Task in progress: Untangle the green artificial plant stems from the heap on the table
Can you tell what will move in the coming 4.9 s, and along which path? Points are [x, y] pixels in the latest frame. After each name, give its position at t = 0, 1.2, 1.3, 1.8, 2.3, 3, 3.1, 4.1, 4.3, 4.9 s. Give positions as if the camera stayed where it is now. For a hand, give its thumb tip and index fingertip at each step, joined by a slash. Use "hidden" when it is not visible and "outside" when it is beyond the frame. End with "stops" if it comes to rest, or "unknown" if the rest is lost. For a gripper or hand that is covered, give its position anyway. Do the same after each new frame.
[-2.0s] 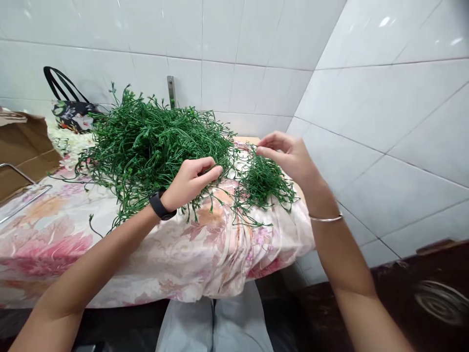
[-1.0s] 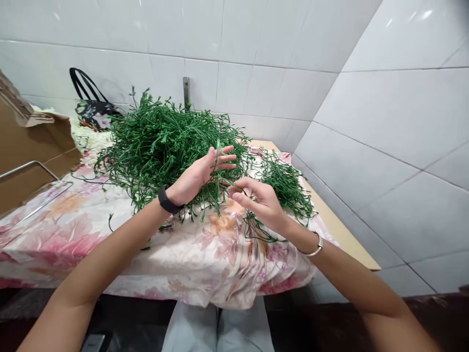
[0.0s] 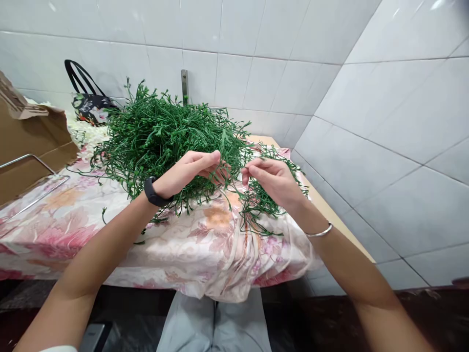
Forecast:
tangled sprig of green artificial stems: [224, 164] [229, 180] [229, 182] [227, 177] [221, 168] [226, 171] [226, 172] [229, 179] [229, 178] [226, 176]
left hand: [222, 152]/[229, 171] [231, 185]/[225, 185] [231, 188]/[226, 188] [227, 174]/[224, 180] [221, 162]/[220, 166] [226, 172]/[226, 172] [227, 174]/[227, 173] [228, 179]/[229, 176] [226, 181]/[228, 178] [224, 181]/[223, 183]
right hand: [251, 167]/[246, 170] [237, 178]/[239, 177] [234, 181]/[236, 178] [257, 162]/[259, 165] unknown

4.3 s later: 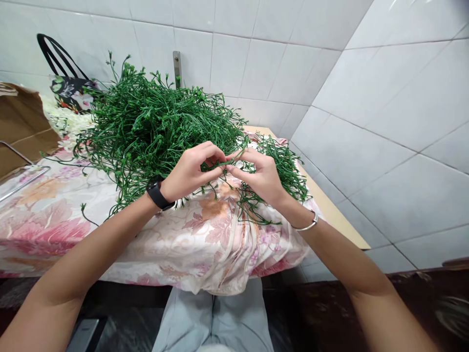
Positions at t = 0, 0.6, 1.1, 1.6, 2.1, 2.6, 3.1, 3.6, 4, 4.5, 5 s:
tangled sprig of green artificial stems: [226, 164] [224, 162] [225, 171] [224, 171] [221, 163] [217, 154] [219, 158] [220, 160] stops
green artificial stem with bud: hidden hidden hidden [239, 173] [247, 168] [287, 132] [303, 117] hidden hidden hidden hidden
left hand: [224, 167]/[225, 165] [222, 168]/[220, 170] [225, 175]/[221, 174] [224, 173]/[216, 176] [217, 162]/[206, 174] [217, 154]/[216, 162] [219, 157]/[218, 162] [220, 160]/[217, 166] stops
right hand: [230, 167]/[227, 163] [228, 172]/[223, 168] [222, 178]/[228, 180] [227, 171]/[224, 178] [240, 161]/[246, 175] [278, 128]/[278, 132] [309, 109]/[296, 112] [267, 150]/[260, 143] [258, 165]/[256, 150] [271, 148]/[266, 134] [276, 137]/[279, 130]

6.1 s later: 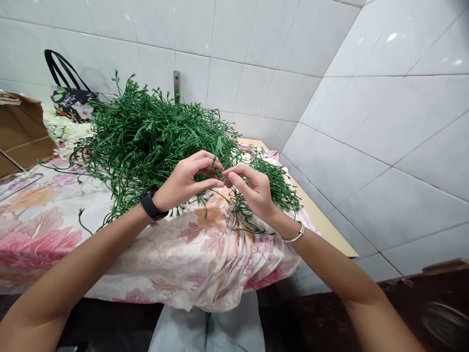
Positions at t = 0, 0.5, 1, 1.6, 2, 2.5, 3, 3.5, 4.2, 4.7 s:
tangled sprig of green artificial stems: [218, 171] [221, 177] [221, 180] [218, 186] [218, 182] [221, 182] [223, 185] [223, 189] [208, 168] [214, 175]
left hand: [224, 185]/[224, 174] [222, 183]/[224, 172] [222, 181]/[218, 180] [220, 178]/[212, 189] [220, 175]/[215, 187] [224, 183]/[211, 194] [223, 185]/[209, 194] [222, 186]/[211, 196] [206, 160]/[199, 178] [213, 168]/[208, 182]
right hand: [229, 176]/[225, 177] [231, 175]/[231, 179] [230, 176]/[233, 180] [237, 170]/[240, 176] [235, 176]/[235, 178] [224, 181]/[223, 181] [226, 182]/[227, 187] [225, 185]/[230, 187] [282, 145]/[277, 152] unknown

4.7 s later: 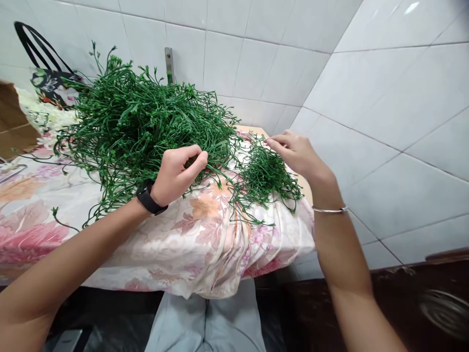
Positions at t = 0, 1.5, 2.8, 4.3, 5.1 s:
tangled sprig of green artificial stems: [209, 162] [218, 178] [218, 167] [163, 92] [173, 104]
left hand: [208, 154]/[203, 170] [216, 178]/[206, 184] [217, 164]/[214, 172] [160, 114]/[160, 139] [171, 118]/[169, 139]

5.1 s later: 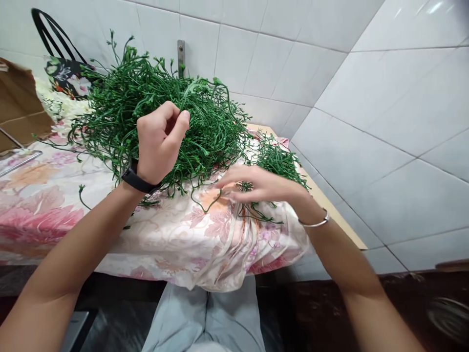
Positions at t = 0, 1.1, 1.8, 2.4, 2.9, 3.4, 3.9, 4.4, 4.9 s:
tangled sprig of green artificial stems: [192, 96] [195, 100] [197, 103] [221, 130] [212, 135] [219, 138] [210, 140] [179, 86] [222, 110]
curved green artificial stem: [207, 205] [265, 167] [286, 153] hidden hidden hidden hidden hidden hidden
left hand: [190, 110]/[185, 131] [193, 114]/[187, 135] [193, 117]/[186, 137] [215, 138]/[218, 150] [220, 145]/[221, 144] [227, 155]/[224, 153] [225, 140]/[219, 153] [176, 67]/[180, 79] [243, 123]/[237, 131]
right hand: [232, 196]/[219, 191] [273, 164]/[271, 165] [293, 149]/[289, 149] [305, 144]/[302, 132] [268, 134]/[266, 137] [215, 177]/[221, 175] [227, 160]/[233, 169] [275, 125]/[269, 133] [286, 130]/[288, 133]

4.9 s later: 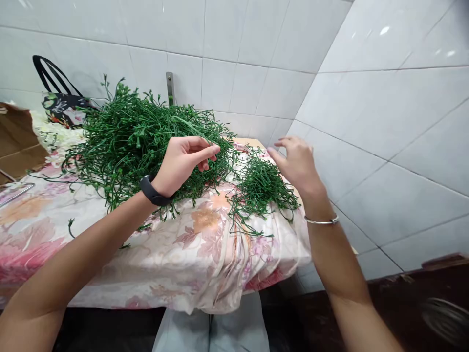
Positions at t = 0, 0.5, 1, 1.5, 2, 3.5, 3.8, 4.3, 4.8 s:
tangled sprig of green artificial stems: [202, 139] [161, 113] [153, 102] [171, 87] [222, 162] [269, 118] hidden hidden hidden
short green artificial stem: hidden [198, 206] [266, 151] hidden hidden hidden hidden hidden hidden
left hand: [222, 148]/[218, 155] [169, 101]/[165, 117] [144, 92]/[156, 116] [124, 104]/[115, 141] [201, 166]/[181, 179] [178, 126]/[175, 150] [156, 115]/[158, 133] [110, 90]/[121, 115] [78, 77]/[104, 110]
right hand: [264, 148]/[267, 150] [209, 202]/[221, 213] [271, 148]/[283, 161] [273, 144]/[274, 150] [268, 150]/[244, 171] [273, 116]/[269, 127] [250, 139]/[258, 141] [231, 119]/[232, 129] [188, 151]/[194, 145]

